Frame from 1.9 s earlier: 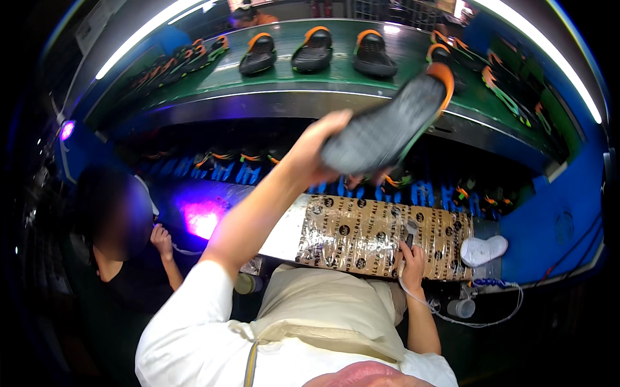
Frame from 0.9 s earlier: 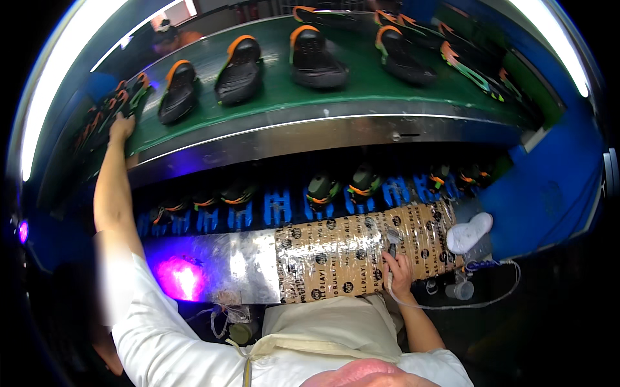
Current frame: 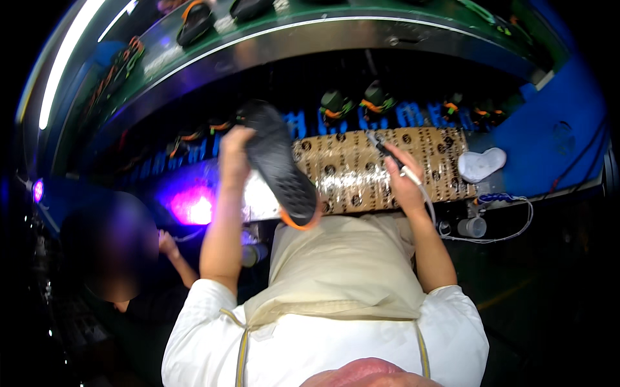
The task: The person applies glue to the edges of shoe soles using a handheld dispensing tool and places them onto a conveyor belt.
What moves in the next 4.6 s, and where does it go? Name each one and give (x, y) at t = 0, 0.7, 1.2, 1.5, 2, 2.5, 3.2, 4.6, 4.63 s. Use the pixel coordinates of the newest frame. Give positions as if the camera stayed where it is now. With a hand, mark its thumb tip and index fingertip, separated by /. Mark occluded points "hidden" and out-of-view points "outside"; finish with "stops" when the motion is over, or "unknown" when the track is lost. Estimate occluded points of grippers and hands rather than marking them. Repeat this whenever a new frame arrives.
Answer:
glue brush pen with hose: (392, 158) (352, 148) (349, 171) (336, 156) (335, 165) (340, 170) (360, 191) (367, 179) (367, 175)
black sole with orange heel: (279, 164) (332, 172) (329, 160) (335, 163) (319, 158) (292, 141) (319, 123) (341, 136) (340, 135)
left hand: (245, 132)/(250, 133) (285, 160)/(326, 151) (281, 148)/(318, 137) (283, 152)/(323, 139) (268, 142)/(306, 128) (248, 128)/(299, 116) (264, 89)/(323, 84) (339, 97)/(349, 121) (333, 97)/(344, 121)
right hand: (386, 160)/(387, 144) (335, 147)/(334, 140) (337, 172)/(332, 162) (325, 160)/(319, 143) (328, 174)/(320, 159) (324, 183)/(318, 167) (348, 196)/(337, 185) (357, 192)/(348, 176) (358, 191)/(348, 175)

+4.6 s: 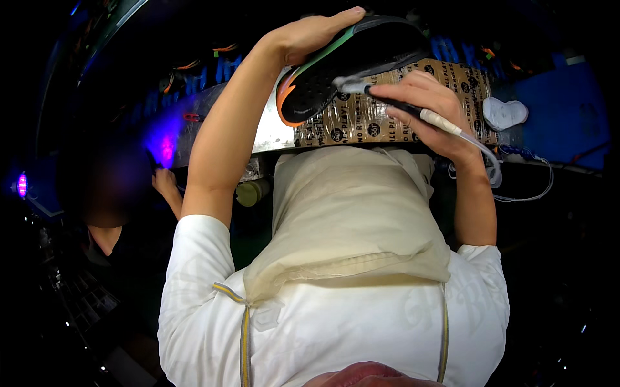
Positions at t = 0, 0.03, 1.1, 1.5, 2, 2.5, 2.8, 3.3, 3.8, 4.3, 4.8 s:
glue brush pen with hose: (399, 104) (399, 100) (430, 97) (432, 100) (431, 104) (429, 102) (427, 101) (428, 97) (368, 76) (364, 82) (361, 97)
black sole with orange heel: (349, 63) (348, 62) outside outside hidden hidden hidden hidden hidden hidden hidden
black sole with orange heel: hidden hidden hidden hidden (112, 4) (108, 15) (118, 15) (324, 119) (346, 97) (345, 96) (313, 77)
left hand: (364, 7)/(370, 39) (354, 8)/(363, 39) outside unknown
right hand: (386, 119)/(376, 98) (386, 117)/(376, 96) (427, 99)/(426, 91) (427, 100)/(427, 92) (426, 103)/(428, 94) (424, 100)/(426, 92) (419, 99)/(423, 90) (416, 92)/(414, 83) (354, 80)/(352, 67) (356, 85)/(348, 64) (350, 110)/(339, 90)

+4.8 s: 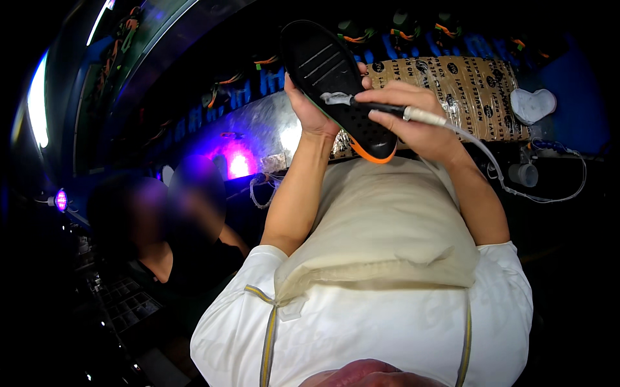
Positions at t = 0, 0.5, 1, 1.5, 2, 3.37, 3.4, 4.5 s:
glue brush pen with hose: (384, 107) (391, 103) (405, 114) (412, 148) (412, 147) (461, 99) stops
black sole with orange heel: (338, 91) (308, 75) (323, 56) (408, 51) (398, 76) (343, 124) (345, 124) hidden
left hand: (283, 70)/(339, 47) (250, 67)/(309, 35) (234, 23)/outside outside/(428, 18) (419, 17)/(423, 59) (281, 121)/(323, 121) (281, 120)/(326, 122) unknown
right hand: (374, 121)/(362, 103) (380, 115)/(365, 98) (393, 134)/(376, 115) (399, 151)/(381, 134) (402, 149)/(383, 134) (454, 96)/(453, 86) (454, 97)/(454, 87) (458, 102)/(457, 92)

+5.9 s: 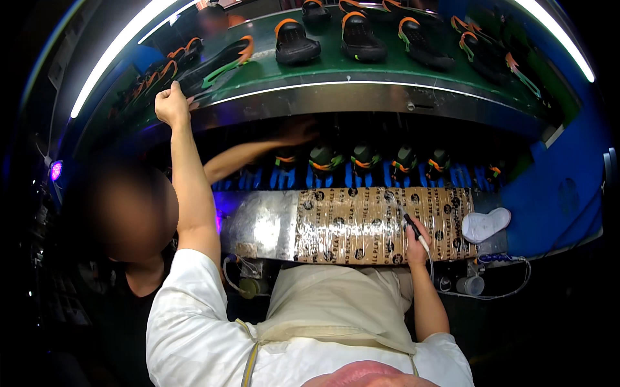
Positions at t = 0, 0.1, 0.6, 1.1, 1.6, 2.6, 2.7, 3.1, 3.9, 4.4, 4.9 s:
glue brush pen with hose: (412, 225) (411, 225) (418, 228) (377, 213) (374, 216) (350, 230) (340, 235) (360, 227) (391, 253) (439, 257) (415, 282)
black sole with orange heel: (215, 67) (216, 69) (332, 254) (341, 233) (342, 228) (316, 201) (312, 197) (302, 185) (404, 199) (412, 221) (380, 237)
left hand: (177, 83)/(175, 92) (178, 93)/(173, 100) (311, 208)/(336, 211) (310, 208)/(352, 211) (312, 204)/(351, 206) (280, 176)/(330, 176) (278, 172)/(327, 172) (260, 158)/(318, 154) (419, 166)/(416, 192) (458, 194)/(437, 210) (415, 211)/(405, 228)
right hand: (409, 227)/(411, 218) (409, 227)/(411, 218) (411, 224)/(414, 216) (369, 213)/(368, 203) (362, 223)/(360, 211) (341, 236)/(337, 221) (336, 241)/(331, 227) (355, 233)/(347, 218) (386, 259)/(380, 245) (431, 264)/(427, 249) (404, 292)/(400, 280)

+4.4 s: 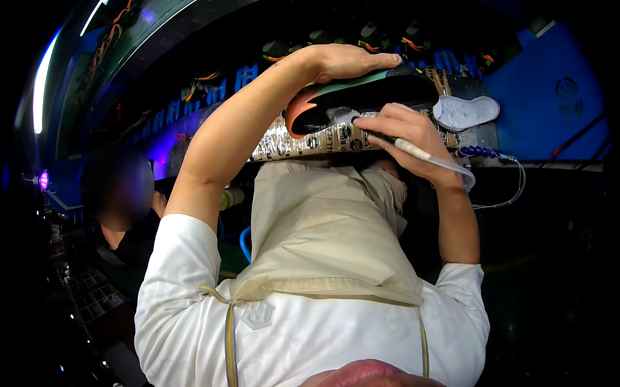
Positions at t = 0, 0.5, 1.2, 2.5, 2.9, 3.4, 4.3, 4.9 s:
glue brush pen with hose: (380, 134) (352, 166) (403, 110) (394, 105) (387, 110) (384, 117) (386, 115) (395, 103)
black sole with orange heel: (360, 100) (329, 116) (302, 132) (255, 126) hidden outside stops
left hand: (401, 60)/(386, 84) (343, 83)/(346, 106) (275, 133)/(297, 131) (225, 157)/(255, 124) outside outside outside (231, 163)/(209, 138)
right hand: (372, 143)/(360, 125) (343, 179)/(331, 164) (392, 109)/(399, 95) (389, 108)/(395, 92) (385, 117)/(389, 100) (381, 122)/(386, 105) (384, 120)/(388, 102) (390, 108)/(397, 91)

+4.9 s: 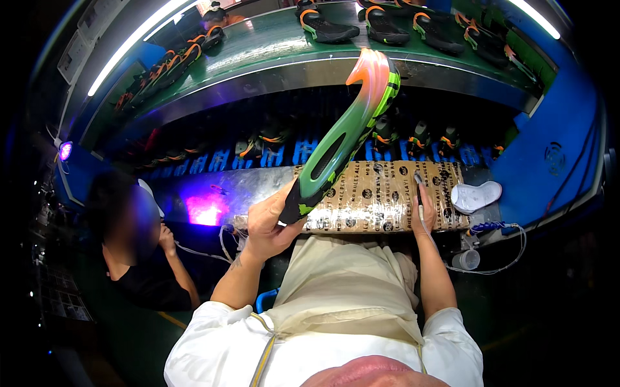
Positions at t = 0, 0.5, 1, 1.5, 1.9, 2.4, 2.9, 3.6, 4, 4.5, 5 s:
glue brush pen with hose: (419, 193) (420, 194) (417, 197) (416, 203) (418, 198) (418, 203) (414, 208) (413, 200) (417, 197) (410, 195) (371, 184)
black sole with orange heel and green tread: (341, 137) (336, 147) (354, 26) (340, 5) (346, 8) (346, 8) (346, 8) (346, 8) hidden hidden hidden
black sole with orange heel: (212, 40) (212, 40) (212, 40) (212, 40) (212, 40) (212, 40) (215, 36) (273, 50) (288, 70) (336, 200) (356, 198)
left hand: (302, 216)/(300, 184) (303, 220)/(305, 206) (335, 53)/(336, 27) (341, 9)/(332, 6) (308, 44)/(300, 40) (236, 46)/(232, 45) (218, 42)/(217, 41) (272, 36)/(249, 38) (285, 71)/(279, 68) (306, 179)/(341, 179) (327, 172)/(359, 174)
right hand: (415, 197)/(422, 183) (416, 198)/(422, 183) (414, 203)/(418, 188) (414, 205)/(418, 192) (416, 201)/(419, 187) (416, 206)/(419, 191) (411, 211)/(417, 195) (410, 203)/(415, 188) (414, 199)/(417, 187) (400, 193)/(399, 184) (360, 185)/(360, 174)

